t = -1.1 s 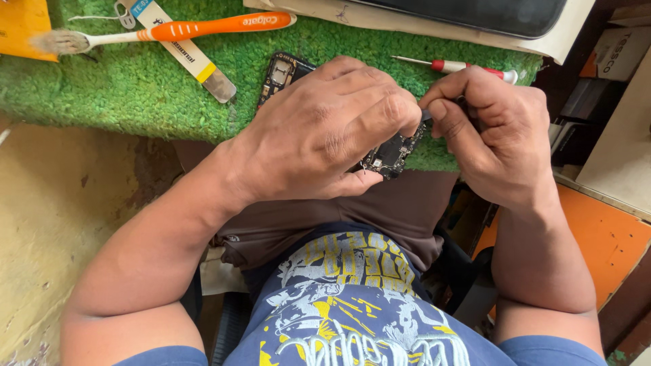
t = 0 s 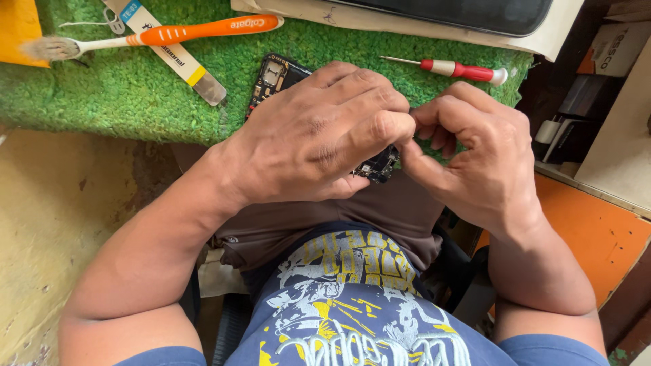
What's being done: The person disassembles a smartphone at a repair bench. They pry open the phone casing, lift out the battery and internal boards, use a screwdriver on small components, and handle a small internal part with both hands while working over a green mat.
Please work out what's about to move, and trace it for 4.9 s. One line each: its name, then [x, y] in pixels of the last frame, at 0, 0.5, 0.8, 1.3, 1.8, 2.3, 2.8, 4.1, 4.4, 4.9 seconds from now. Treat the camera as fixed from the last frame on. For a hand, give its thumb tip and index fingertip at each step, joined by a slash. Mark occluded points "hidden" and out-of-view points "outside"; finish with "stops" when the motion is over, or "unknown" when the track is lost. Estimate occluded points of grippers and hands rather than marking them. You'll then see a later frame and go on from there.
phone motherboard with copper shielding: [380, 161] [376, 159] [378, 156] [376, 159] [383, 149] [387, 154] [390, 148] [401, 125] [402, 120] [408, 112]
small flat metal pry tool: hidden hidden hidden hidden [458, 112] [450, 112] [451, 111] [420, 94] [418, 89] [427, 87]
left hand: [364, 182]/[408, 127] [357, 166]/[389, 119] [356, 169]/[396, 113] [362, 163]/[398, 118] [361, 177]/[402, 109] [361, 175]/[409, 123] [371, 170]/[405, 107] [388, 136]/[369, 110] [382, 137]/[368, 102] [379, 147]/[376, 97]
right hand: [406, 140]/[416, 124] [401, 140]/[418, 131] [406, 136]/[419, 125] [406, 135]/[419, 126] [434, 104]/[421, 102] [429, 133]/[423, 105] [431, 133]/[422, 103] [401, 123]/[415, 112] [402, 120]/[414, 107] [402, 113]/[416, 96]

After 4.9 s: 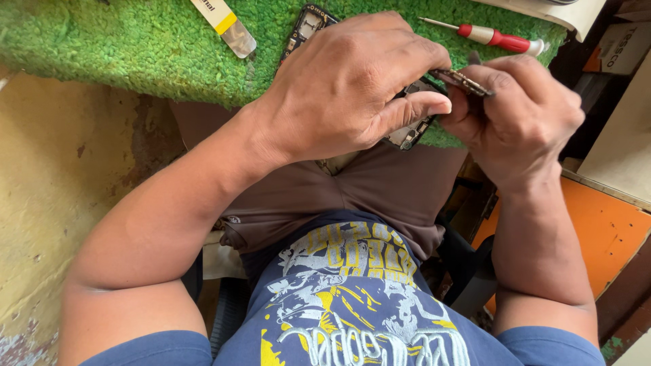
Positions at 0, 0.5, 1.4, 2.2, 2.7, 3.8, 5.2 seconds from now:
phone motherboard with copper shielding: [461, 82] [502, 61] [481, 85] [472, 97] [482, 92] [462, 91] [456, 96]
small flat metal pry tool: [476, 61] hidden hidden hidden hidden [498, 104] [492, 114]
left hand: [437, 112]/[438, 61] [435, 114]/[469, 29] [444, 130]/[450, 113] [449, 135]/[457, 116] [466, 129]/[467, 88] [450, 131]/[457, 82] [446, 133]/[456, 68]
right hand: [447, 88]/[463, 70] [499, 90]/[480, 101] [475, 122]/[469, 130] [474, 128]/[462, 137] [479, 120]/[478, 136] [459, 114]/[484, 106] [449, 121]/[471, 114]

